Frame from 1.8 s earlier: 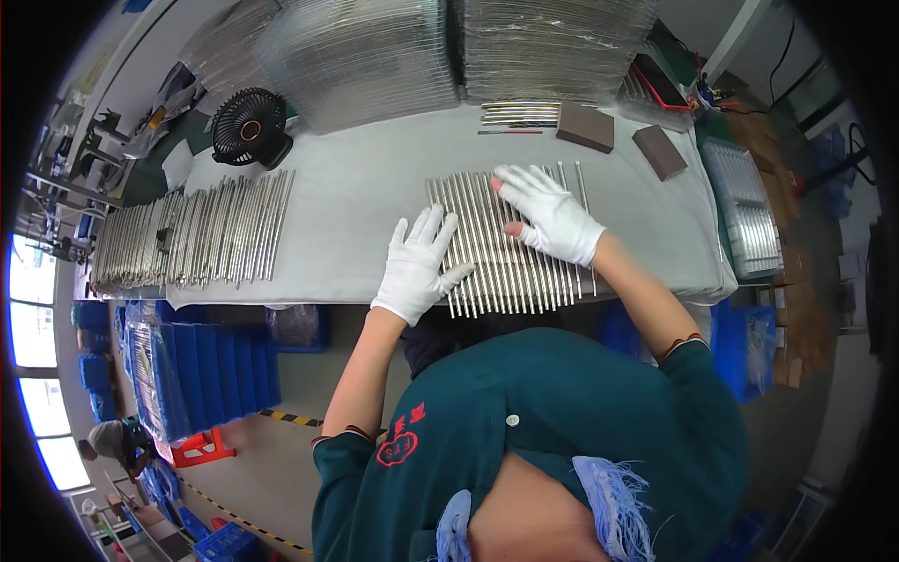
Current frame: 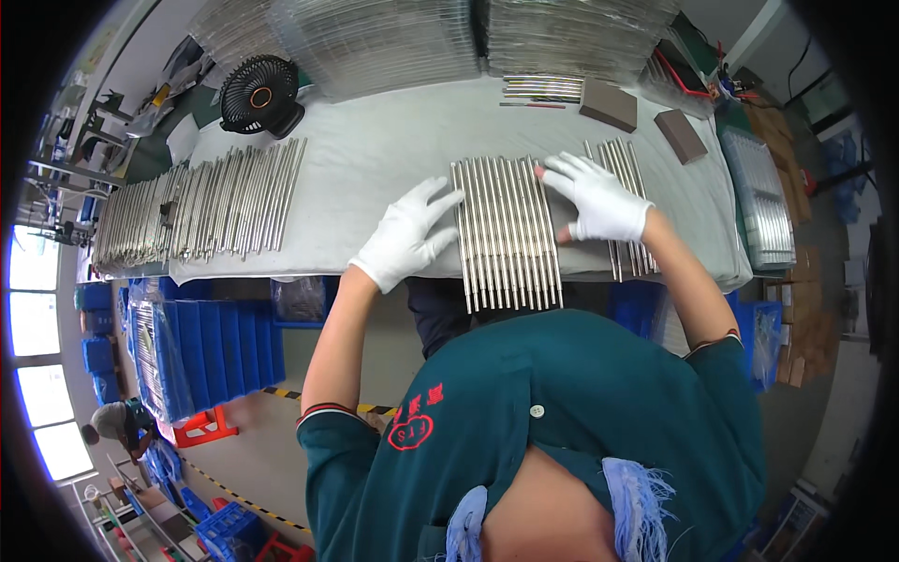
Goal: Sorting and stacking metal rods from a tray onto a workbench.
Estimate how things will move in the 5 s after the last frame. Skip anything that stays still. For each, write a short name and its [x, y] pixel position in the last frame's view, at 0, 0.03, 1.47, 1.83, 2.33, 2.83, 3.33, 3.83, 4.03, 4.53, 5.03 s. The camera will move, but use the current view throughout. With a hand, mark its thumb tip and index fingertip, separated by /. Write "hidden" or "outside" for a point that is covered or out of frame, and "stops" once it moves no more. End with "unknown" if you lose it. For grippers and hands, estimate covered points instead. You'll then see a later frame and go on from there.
large bundle of metal rods: [506, 233] [507, 232] [471, 143] [476, 161] [479, 161] [555, 250] [480, 154] [491, 171] [495, 170] [548, 217] [542, 161]
left hand: [462, 219]/[465, 181] [453, 239]/[458, 196] [506, 140]/[487, 124] [514, 175]/[495, 149] [515, 178]/[496, 157] [523, 231]/[537, 206] [522, 165]/[494, 101] [529, 175]/[510, 159] [533, 175]/[510, 160] [537, 227]/[533, 206] [487, 164]/[443, 109]
right hand: [560, 225]/[538, 165] [577, 251]/[547, 181] [463, 209]/[441, 167] [485, 224]/[462, 195] [580, 137]/[545, 204] [543, 239]/[519, 252] [464, 228]/[447, 180] [479, 242]/[459, 202] [494, 244]/[480, 195] [587, 160]/[521, 241] [556, 232]/[531, 201]

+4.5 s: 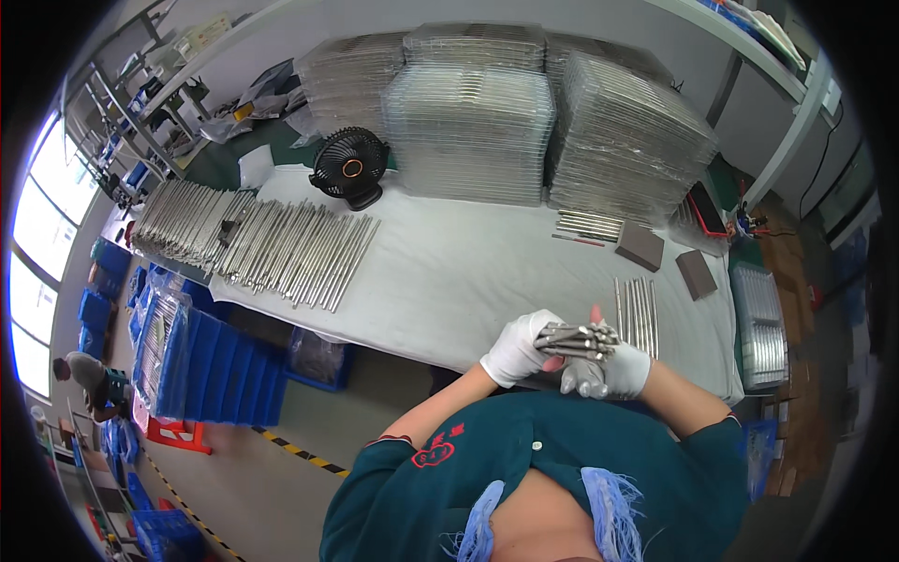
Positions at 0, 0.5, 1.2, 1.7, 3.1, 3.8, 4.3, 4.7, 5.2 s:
large bundle of metal rods: [573, 341] [577, 296] [538, 257] [496, 248] [497, 255] [496, 254] [487, 253] stops
handful of metal rods: hidden hidden hidden [515, 213] [465, 87] [465, 84] [474, 98] stops
handful of metal rods: hidden hidden hidden hidden hidden hidden hidden [503, 223] [528, 207]
left hand: [562, 348]/[561, 331] [536, 294]/[510, 240] [555, 230]/[551, 234] [477, 213]/[489, 208] [485, 224]/[487, 216] [486, 223]/[487, 216] [469, 218]/[476, 213] [475, 216]/[488, 211] [460, 217]/[474, 207]
right hand: [612, 299]/[549, 359] [578, 355]/[562, 327] [532, 280]/[532, 287] [513, 235]/[520, 235] [485, 89]/[492, 77] [493, 80]/[494, 57] [485, 265]/[494, 287] [499, 253]/[503, 262] [521, 233]/[517, 225]

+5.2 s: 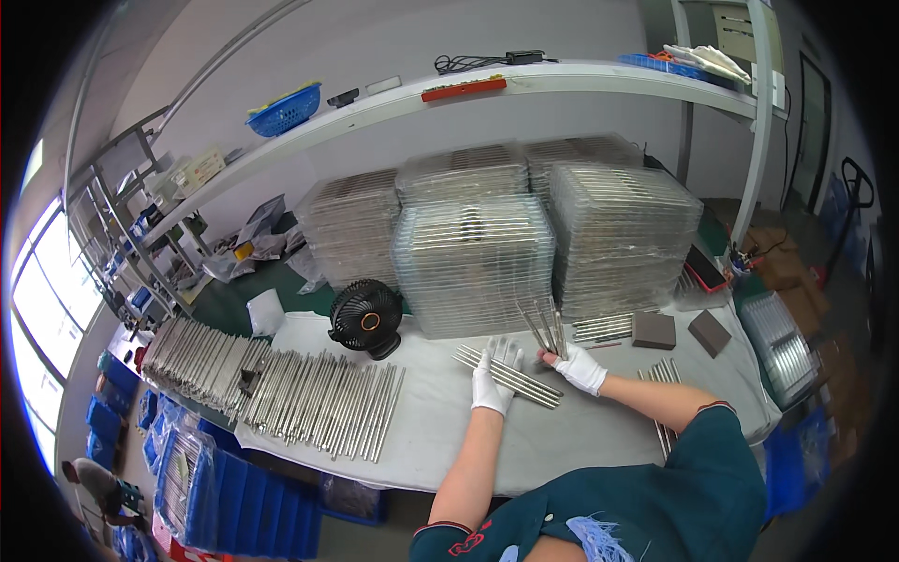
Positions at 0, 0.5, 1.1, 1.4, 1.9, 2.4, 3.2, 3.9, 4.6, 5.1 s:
large bundle of metal rods: [508, 377] [510, 378] [511, 378] [512, 379] [513, 377] [513, 374] [490, 381] [495, 379] stops
clear plastic tray: [780, 344] [780, 344] [780, 344] [780, 344] [780, 344] [780, 344] [776, 344] [774, 342] [776, 343] [796, 244]
handful of metal rods: [545, 327] [452, 209] [466, 200] [462, 193] [475, 206] [475, 206] hidden hidden hidden hidden
left hand: [482, 350]/[493, 337] [487, 349]/[493, 340] [488, 350]/[496, 340] [488, 351]/[496, 341] [489, 350]/[497, 340] [491, 344]/[502, 335] [464, 356]/[475, 344] [469, 355]/[480, 343] stops
right hand: [544, 355]/[538, 347] [492, 220]/[483, 209] [489, 204]/[485, 192] [487, 198]/[484, 190] [476, 185]/[474, 171] [737, 305]/[743, 281] [782, 403]/[783, 400] [783, 392]/[785, 390] [800, 378]/[802, 381] [847, 300]/[844, 292]

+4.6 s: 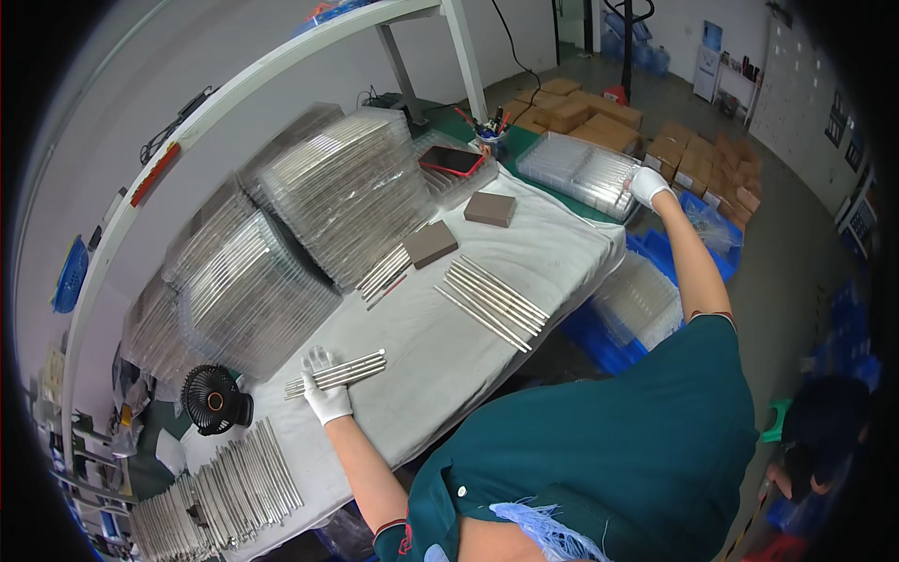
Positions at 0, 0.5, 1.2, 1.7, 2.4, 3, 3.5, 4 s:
clear plastic tray: [579, 170] [519, 77] [350, 390] [183, 338] [218, 276] [225, 273] stops
left hand: [300, 371]/[303, 355] [303, 372]/[306, 356] [310, 365]/[312, 351] [316, 360]/[318, 346] [312, 361]/[315, 348] [314, 361]/[317, 348] [307, 363]/[315, 341] [281, 376]/[303, 335]
right hand: [627, 182]/[632, 183] [612, 86]/[607, 82] [415, 413]/[384, 393] [258, 328]/[240, 312] [248, 271]/[237, 258] [222, 324]/[198, 305] [294, 381]/[267, 354] [347, 377]/[354, 381]

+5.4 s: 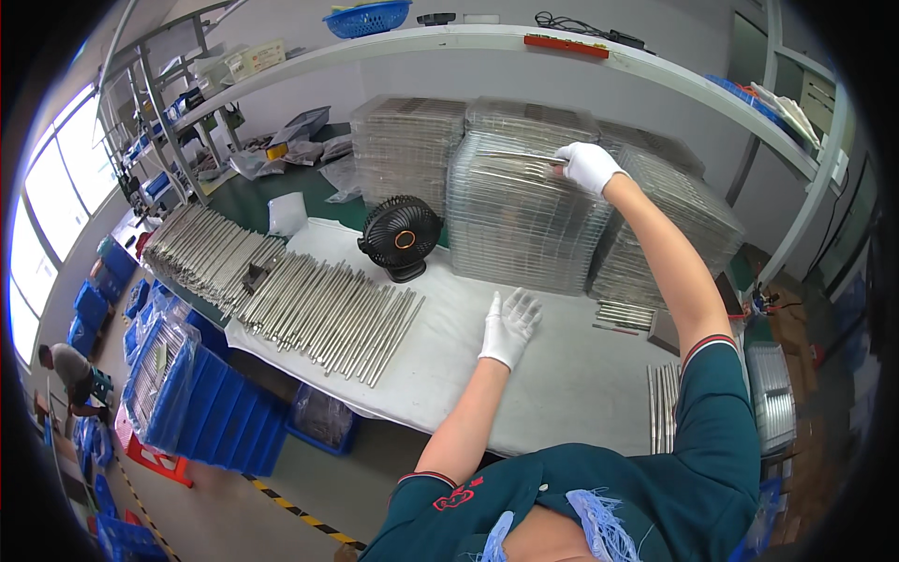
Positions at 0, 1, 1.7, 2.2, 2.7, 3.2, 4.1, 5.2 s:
small bundle of metal rods: [663, 407] [673, 428] [630, 420] [592, 425] [593, 434] [591, 426] [606, 367] [661, 376]
left hand: [496, 292]/[520, 291] [492, 290]/[516, 287] [577, 393]/[573, 372] [579, 408]/[576, 384] [553, 489]/[563, 437] [590, 460]/[615, 445] [627, 372]/[617, 372] [588, 383]/[588, 343]
right hand: [556, 170]/[558, 161] [638, 389]/[643, 349] [583, 401]/[583, 369] [576, 358]/[580, 347] [591, 373]/[593, 348] [582, 472]/[596, 418] [543, 406]/[546, 367] [633, 327]/[631, 341]

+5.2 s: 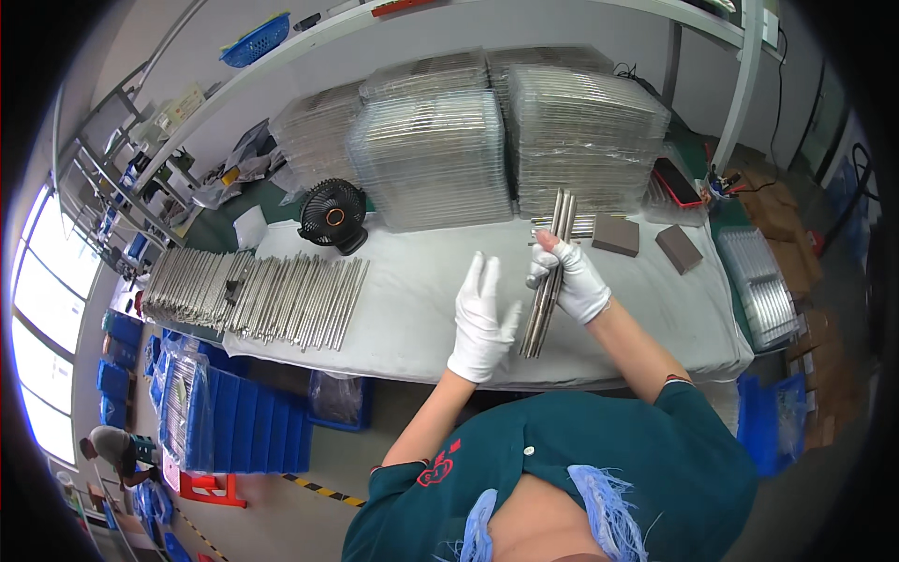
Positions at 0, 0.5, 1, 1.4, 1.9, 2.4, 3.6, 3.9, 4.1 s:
small bundle of metal rods: [549, 274] [516, 305] [521, 313] [564, 332] [537, 304] [515, 282] [483, 262] stops
handful of metal rods: hidden hidden hidden hidden hidden hidden [439, 154] [419, 88] [426, 97]
left hand: [514, 299]/[495, 259] [551, 300]/[539, 307] [558, 309]/[541, 314] [553, 347]/[548, 341] [528, 307]/[485, 241] [544, 290]/[539, 285] [447, 235]/[464, 230] [443, 229]/[467, 229] [441, 231]/[466, 230]
right hand: [544, 234]/[548, 248] [503, 362]/[491, 330] [512, 372]/[501, 325] [584, 310]/[555, 368] [544, 353]/[534, 330] [504, 337]/[493, 301] [480, 163]/[477, 154] [451, 91]/[456, 78] [454, 101]/[460, 90]

